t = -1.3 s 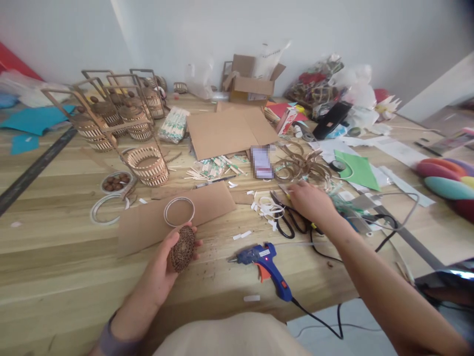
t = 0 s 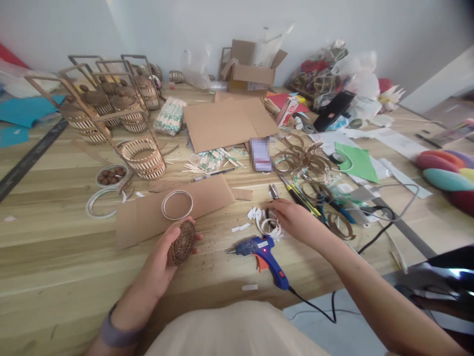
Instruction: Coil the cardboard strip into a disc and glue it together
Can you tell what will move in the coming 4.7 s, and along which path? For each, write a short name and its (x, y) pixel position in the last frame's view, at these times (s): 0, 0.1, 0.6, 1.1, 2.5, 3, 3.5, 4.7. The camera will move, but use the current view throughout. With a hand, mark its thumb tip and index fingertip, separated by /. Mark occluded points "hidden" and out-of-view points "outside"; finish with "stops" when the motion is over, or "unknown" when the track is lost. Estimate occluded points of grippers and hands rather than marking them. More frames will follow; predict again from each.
coiled cardboard disc: (182, 242) (182, 243) (182, 244) (241, 290) (218, 245) (211, 233) (215, 236) (214, 237)
blue hot glue gun: (261, 250) (261, 250) (268, 252) (309, 217) (278, 206) (248, 222) (247, 233) (259, 221)
left hand: (183, 226)/(191, 222) (182, 226)/(191, 222) (182, 227)/(190, 221) (267, 275)/(266, 287) (222, 293)/(232, 225) (234, 252)/(215, 211) (238, 251)/(218, 212) (232, 251)/(219, 211)
right hand: (276, 211)/(264, 208) (284, 211)/(275, 211) (280, 273)/(284, 271) (305, 236)/(308, 236) (267, 217)/(268, 224) (227, 236)/(228, 227) (229, 237)/(232, 237) (250, 232)/(251, 240)

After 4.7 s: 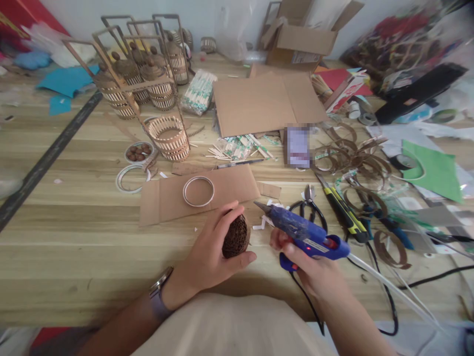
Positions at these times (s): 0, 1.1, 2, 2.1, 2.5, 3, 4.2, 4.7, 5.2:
coiled cardboard disc: (236, 235) (238, 245) (238, 249) (238, 249) (237, 249) (237, 250) (237, 254) stops
blue hot glue gun: (302, 234) (306, 263) (305, 265) (306, 265) (307, 268) (308, 270) (307, 273) stops
left hand: (256, 255)/(245, 208) (254, 264)/(252, 215) (253, 269)/(254, 219) (252, 270)/(254, 220) (253, 269)/(254, 220) (253, 268)/(255, 221) (252, 272)/(257, 227) (244, 269)/(257, 233) (240, 268)/(258, 240)
right hand: (281, 241)/(279, 248) (295, 280)/(293, 285) (301, 283)/(302, 291) (299, 281)/(303, 291) (296, 283)/(299, 289) (295, 287)/(298, 294) (298, 290)/(297, 292) (304, 292)/(296, 293) (299, 295)/(293, 290)

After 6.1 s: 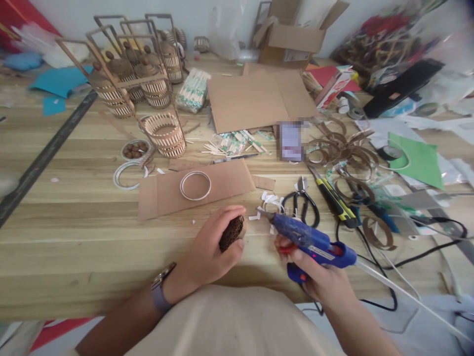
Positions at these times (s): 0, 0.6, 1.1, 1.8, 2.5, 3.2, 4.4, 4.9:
blue hot glue gun: (308, 241) (285, 240) (279, 239) (281, 242) (289, 234) (314, 222) (303, 246) (305, 247)
left hand: (238, 239)/(246, 213) (240, 238)/(244, 212) (241, 240)/(247, 217) (247, 242)/(238, 225) (243, 240)/(247, 240) (243, 241)/(245, 245) (247, 248)/(240, 246) (247, 253)/(232, 240)
right hand: (286, 251)/(280, 247) (259, 242)/(256, 236) (255, 242)/(254, 239) (255, 245)/(257, 242) (261, 239)/(260, 240) (293, 231)/(288, 231) (294, 257)/(293, 271) (298, 260)/(305, 274)

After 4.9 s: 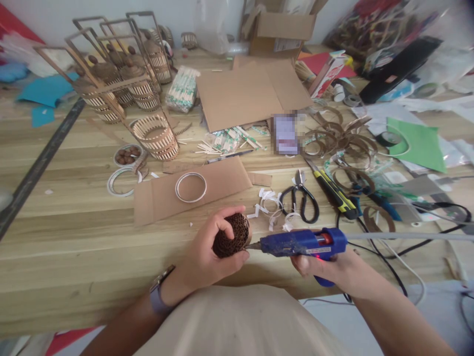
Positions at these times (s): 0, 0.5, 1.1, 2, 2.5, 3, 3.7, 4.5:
coiled cardboard disc: (232, 234) (232, 235) (231, 236) (222, 233) (212, 228) (227, 227) (232, 237) (236, 225)
blue hot glue gun: (303, 244) (304, 246) (303, 245) (298, 237) (295, 229) (304, 217) (315, 220) (308, 212)
left hand: (245, 254)/(228, 242) (245, 253)/(228, 245) (244, 253)/(225, 243) (234, 245)/(216, 238) (200, 213)/(219, 206) (236, 231)/(241, 223) (236, 261)/(252, 226) (248, 254)/(249, 226)
right hand: (295, 258)/(305, 271) (293, 259)/(282, 259) (293, 259)/(290, 262) (293, 244)/(286, 255) (283, 229)/(273, 227) (294, 220)/(283, 224) (304, 222)/(294, 228) (298, 214)/(288, 220)

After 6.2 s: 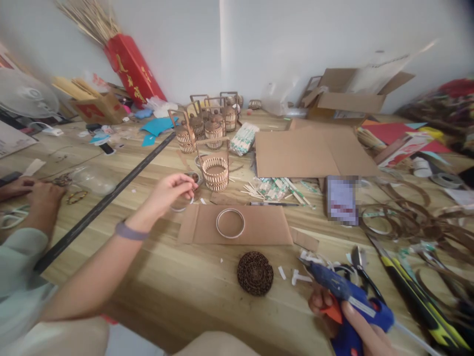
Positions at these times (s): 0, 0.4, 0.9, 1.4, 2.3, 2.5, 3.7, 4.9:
blue hot glue gun: hidden (324, 301) (313, 300) (307, 300) (308, 303) (309, 303) (308, 303) (312, 306)
small brown wooden bead: (194, 181) (245, 247) (251, 250) (250, 251) (251, 254) stops
left hand: (193, 184)/(195, 184) (247, 246)/(250, 235) (253, 250)/(254, 243) (253, 252)/(253, 245) (254, 256)/(255, 249) (254, 256)/(255, 249) (253, 254)/(252, 248) (256, 258)/(254, 250)

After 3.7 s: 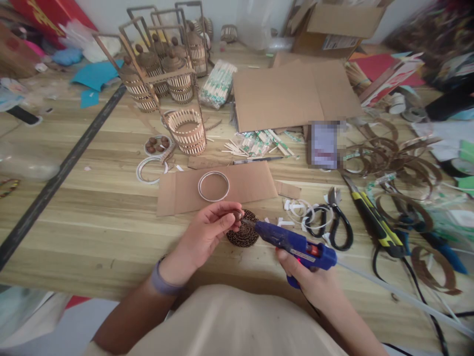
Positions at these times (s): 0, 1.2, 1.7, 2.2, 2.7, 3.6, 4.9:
blue hot glue gun: (295, 246) (298, 247) (299, 249) (299, 252) (302, 252) (301, 252) (313, 241)
small brown wooden bead: (238, 215) (240, 217) (240, 219) (239, 219) (241, 220) (239, 218) (245, 222)
left hand: (240, 216)/(239, 209) (244, 219)/(242, 211) (243, 221)/(242, 211) (242, 220)/(242, 212) (243, 221)/(243, 213) (242, 219)/(240, 211) (240, 226)/(246, 218)
right hand: (273, 247)/(274, 248) (275, 250)/(284, 261) (274, 249)/(280, 258) (274, 254)/(277, 258) (276, 253)/(282, 262) (276, 252)/(281, 256) (297, 270)/(288, 244)

